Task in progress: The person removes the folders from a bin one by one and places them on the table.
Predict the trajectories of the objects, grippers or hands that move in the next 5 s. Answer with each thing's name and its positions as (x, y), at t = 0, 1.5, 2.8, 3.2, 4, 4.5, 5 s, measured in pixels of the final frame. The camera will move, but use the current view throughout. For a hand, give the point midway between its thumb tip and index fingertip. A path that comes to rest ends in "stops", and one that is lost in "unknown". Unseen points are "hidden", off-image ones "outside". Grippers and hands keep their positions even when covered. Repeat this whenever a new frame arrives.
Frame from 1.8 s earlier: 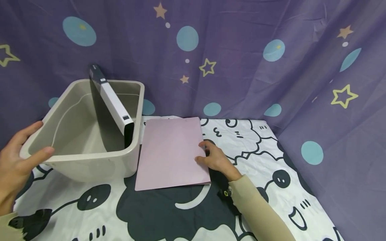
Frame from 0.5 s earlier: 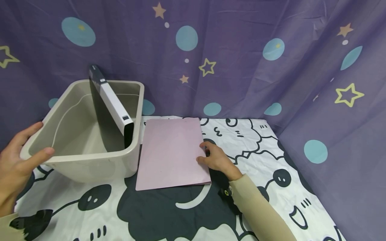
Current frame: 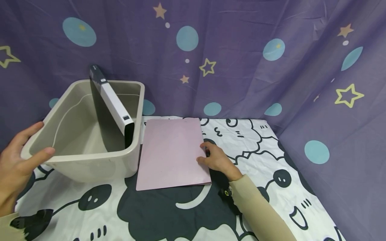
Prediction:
right hand: (195, 152) (195, 152) (197, 144) (196, 144) (192, 142) (187, 136) (182, 133)

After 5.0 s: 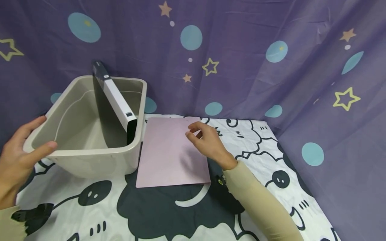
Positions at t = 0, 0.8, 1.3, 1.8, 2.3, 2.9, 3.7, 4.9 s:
right hand: (183, 131) (173, 122) (166, 116) (160, 112) (150, 108) (135, 104) (126, 103) (104, 99)

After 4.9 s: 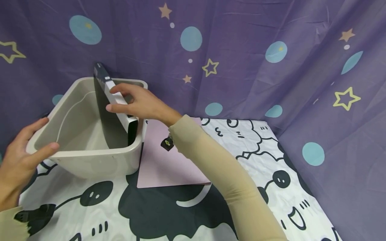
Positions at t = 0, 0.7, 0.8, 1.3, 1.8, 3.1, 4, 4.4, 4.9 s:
black folder with white spine label: (115, 112) (115, 112) (115, 111) (114, 111) (115, 112) (120, 110) (124, 111) stops
right hand: (105, 100) (96, 101) (96, 102) (104, 108) (108, 110) (118, 106) (127, 102) (129, 100) (135, 99)

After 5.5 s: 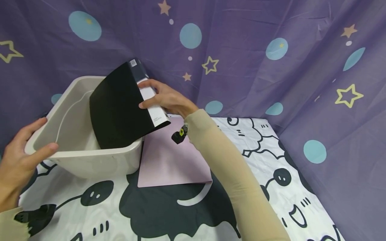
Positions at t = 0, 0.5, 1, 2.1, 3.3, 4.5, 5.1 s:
black folder with white spine label: (125, 108) (126, 107) (127, 108) (130, 105) (140, 104) (153, 99) (158, 102)
right hand: (135, 98) (140, 97) (141, 97) (146, 95) (159, 95) (175, 91) (182, 95)

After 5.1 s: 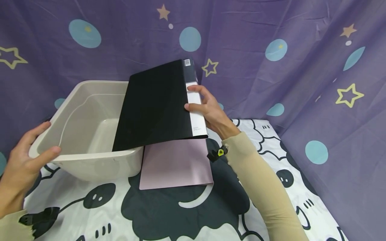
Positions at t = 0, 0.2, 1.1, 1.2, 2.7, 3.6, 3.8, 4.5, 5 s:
black folder with white spine label: (159, 106) (161, 106) (169, 109) (170, 109) (187, 113) (198, 121) (201, 121) (211, 123) (218, 127)
right hand: (182, 98) (184, 99) (193, 102) (194, 103) (212, 108) (219, 114) (222, 114) (232, 117) (238, 121)

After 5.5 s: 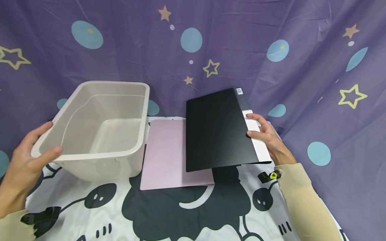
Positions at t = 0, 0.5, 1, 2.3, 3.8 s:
black folder with white spine label: (223, 131) (226, 134) (230, 137) (239, 142) (243, 145)
right hand: (242, 124) (244, 127) (248, 129) (256, 132) (256, 136)

